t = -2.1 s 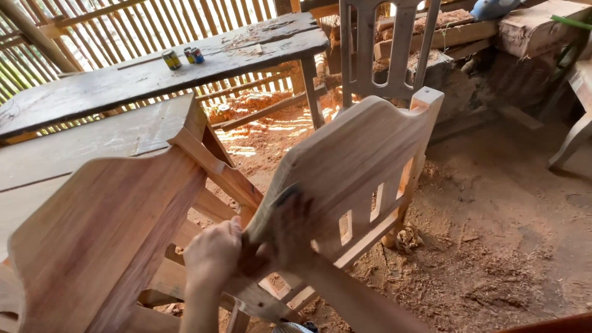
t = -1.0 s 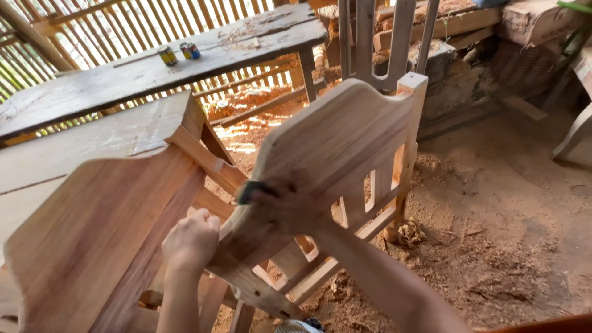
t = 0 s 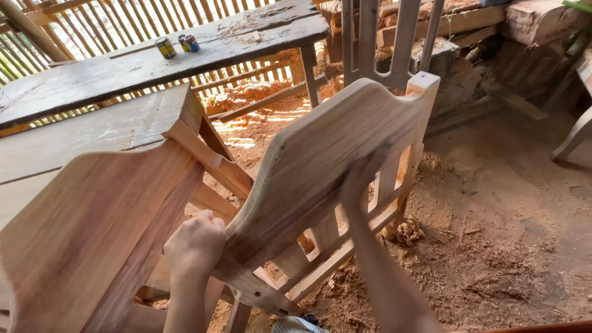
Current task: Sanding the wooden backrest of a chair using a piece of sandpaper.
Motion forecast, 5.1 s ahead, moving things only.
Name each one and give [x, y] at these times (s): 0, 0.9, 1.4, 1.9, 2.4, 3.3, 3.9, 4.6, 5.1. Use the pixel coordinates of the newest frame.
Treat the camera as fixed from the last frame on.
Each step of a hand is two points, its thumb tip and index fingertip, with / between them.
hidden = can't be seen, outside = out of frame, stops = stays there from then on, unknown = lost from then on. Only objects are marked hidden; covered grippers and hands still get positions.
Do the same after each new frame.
slatted wooden chair backrest: [333, 169] [336, 170] [339, 174] [341, 170] [336, 168] [340, 161] [338, 160] [335, 158] [328, 154]
folded dark sandpaper: [381, 151] [281, 242] [405, 147] [363, 185] [317, 219] [355, 183] [292, 232] [286, 227] [249, 246]
left hand: [211, 221]/[213, 227] [213, 218]/[212, 224] [213, 226]/[213, 232] [214, 226]/[214, 229] [212, 222]/[213, 225] [214, 221]/[216, 226] [216, 213]/[217, 215] [211, 207]/[211, 209] [207, 207]/[210, 214]
right hand: [364, 157]/[386, 148] [255, 281]/[279, 240] [407, 144]/[417, 137] [344, 190]/[368, 180] [288, 249]/[310, 220] [309, 207]/[338, 181] [262, 273]/[286, 237] [255, 260]/[285, 230] [234, 285]/[259, 239]

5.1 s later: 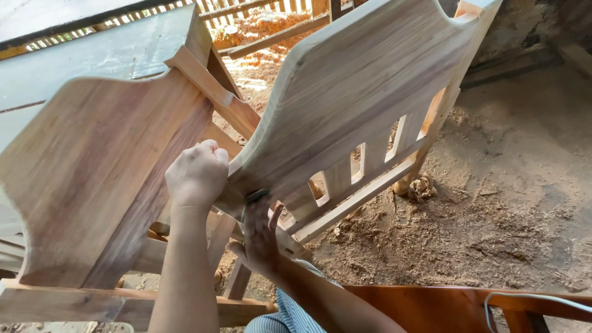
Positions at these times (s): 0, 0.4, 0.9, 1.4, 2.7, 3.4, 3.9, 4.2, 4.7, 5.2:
folded dark sandpaper: [257, 197] [329, 157] [345, 150] [326, 163] [339, 158] [286, 181] [302, 173] [285, 178] [267, 223] [254, 210]
right hand: [239, 233]/[267, 191] [293, 176]/[326, 162] [312, 162]/[344, 152] [293, 191]/[322, 168] [324, 165]/[325, 162] [267, 207]/[268, 204] [276, 188]/[277, 186] [262, 208]/[268, 205] [256, 225]/[263, 217] [242, 204]/[252, 203]

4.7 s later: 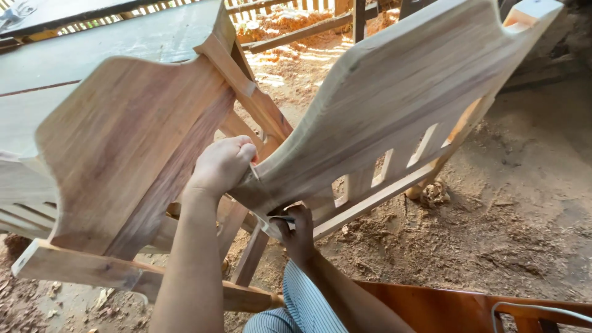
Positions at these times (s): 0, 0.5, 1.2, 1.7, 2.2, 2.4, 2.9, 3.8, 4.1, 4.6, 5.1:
slatted wooden chair backrest: [384, 113] [381, 115] [381, 115] [381, 114] [383, 114] [381, 114] [383, 115] [384, 118] [388, 118] [385, 116] [372, 115]
folded dark sandpaper: [283, 217] [273, 203] [282, 222] [278, 211] [277, 201] [282, 212] [280, 222] [277, 228] [278, 236] [280, 232] [214, 177]
left hand: [248, 149]/[250, 159] [245, 147]/[247, 160] [244, 147]/[247, 160] [244, 146]/[246, 159] [246, 147]/[249, 161] [246, 148]/[247, 160] [245, 148]/[248, 161] [252, 146]/[252, 159] [253, 145]/[254, 157] [242, 139]/[247, 146] [172, 171]/[223, 159]
right hand: [273, 219]/[280, 211] [261, 197]/[271, 196] [268, 221]/[286, 224] [266, 211]/[280, 215] [265, 199]/[280, 205] [269, 213]/[283, 216] [272, 219]/[288, 220] [274, 223]/[275, 218] [271, 230]/[281, 234] [278, 229]/[275, 226] [210, 163]/[227, 157]

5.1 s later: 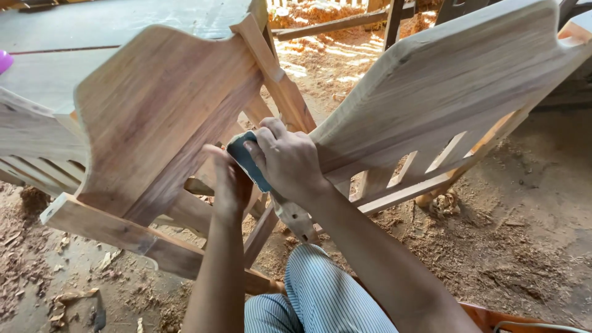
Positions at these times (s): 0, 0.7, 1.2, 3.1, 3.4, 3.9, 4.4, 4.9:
slatted wooden chair backrest: [413, 117] [415, 116] [409, 129] [434, 134] [424, 131] [426, 136] [405, 139] [407, 147]
folded dark sandpaper: [248, 159] [249, 188] hidden hidden hidden hidden hidden hidden
left hand: [211, 148]/[258, 143] [248, 184]/[242, 167] [242, 202]/[253, 178] [226, 208]/[213, 191] [229, 213]/[221, 195] [245, 171]/[244, 147] [230, 180]/[240, 174] [233, 226]/[234, 205]
right hand: [246, 145]/[262, 142] [243, 165]/[257, 140] [363, 168]/[395, 154] outside/[573, 34] [559, 50]/[551, 42] [555, 77]/[561, 67] [524, 69]/[533, 65] [549, 68]/[531, 65]

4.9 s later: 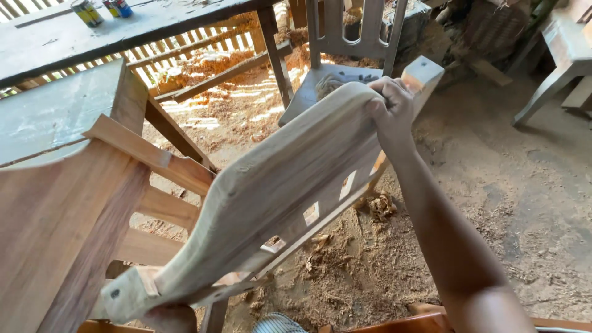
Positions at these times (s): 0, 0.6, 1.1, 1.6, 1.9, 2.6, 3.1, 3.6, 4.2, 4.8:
slatted wooden chair backrest: [296, 190] [261, 176] [273, 182] [265, 175] [269, 181] [251, 188] [225, 196] [248, 178] [256, 124] [290, 124]
folded dark sandpaper: hidden hidden hidden hidden hidden [188, 323] [202, 323] [246, 302] [295, 199] [377, 146]
left hand: outside/[147, 303] [156, 307]/[131, 289] [185, 314]/[160, 290] [213, 307]/[183, 292] [218, 304]/[176, 291] [222, 310]/[205, 295] [243, 315]/[212, 290] [283, 297]/[258, 272] [337, 193]/[307, 176] [417, 156]/[376, 129]
right hand: [372, 100]/[367, 91] [315, 57]/[322, 38] [282, 68]/[336, 24] [224, 97]/[266, 24] [230, 98]/[233, 93] [215, 97]/[218, 97] [183, 100]/[176, 100] [255, 303]/[248, 206] [304, 147]/[291, 113] [427, 169]/[397, 125]

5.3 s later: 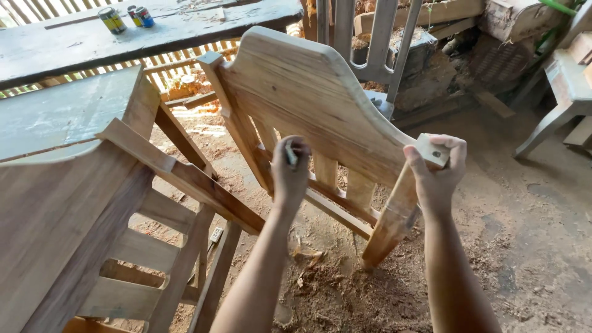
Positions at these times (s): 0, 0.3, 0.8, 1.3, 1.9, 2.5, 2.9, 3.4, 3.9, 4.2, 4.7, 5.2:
slatted wooden chair backrest: [314, 134] [322, 130] [320, 127] [324, 133] [368, 139] [430, 134] [466, 139] [452, 137] [493, 141] [525, 146] [482, 147] [399, 162]
folded dark sandpaper: [291, 154] [242, 145] [235, 72] [217, 67] [275, 70] [388, 60] [429, 43] [262, 45] [372, 36] [432, 40] [365, 75] [226, 155]
left hand: [311, 150]/[306, 140] [257, 134]/[253, 131] [243, 63]/[241, 38] [229, 62]/[230, 37] [288, 61]/[299, 26] [402, 52]/[422, 8] [452, 37]/[483, 7] [274, 26]/[286, 28] [403, 28]/[386, 6] [473, 40]/[440, 12] [400, 74]/[374, 44] [245, 143]/[229, 114]
right hand: [409, 148]/[432, 143] [407, 156]/[441, 150] [387, 171]/[426, 159] [439, 188]/[477, 180] [539, 194]/[550, 194] [534, 123]/outside outside outside [545, 131]/outside [551, 132]/outside [526, 150]/[555, 167] [464, 164]/[491, 171]

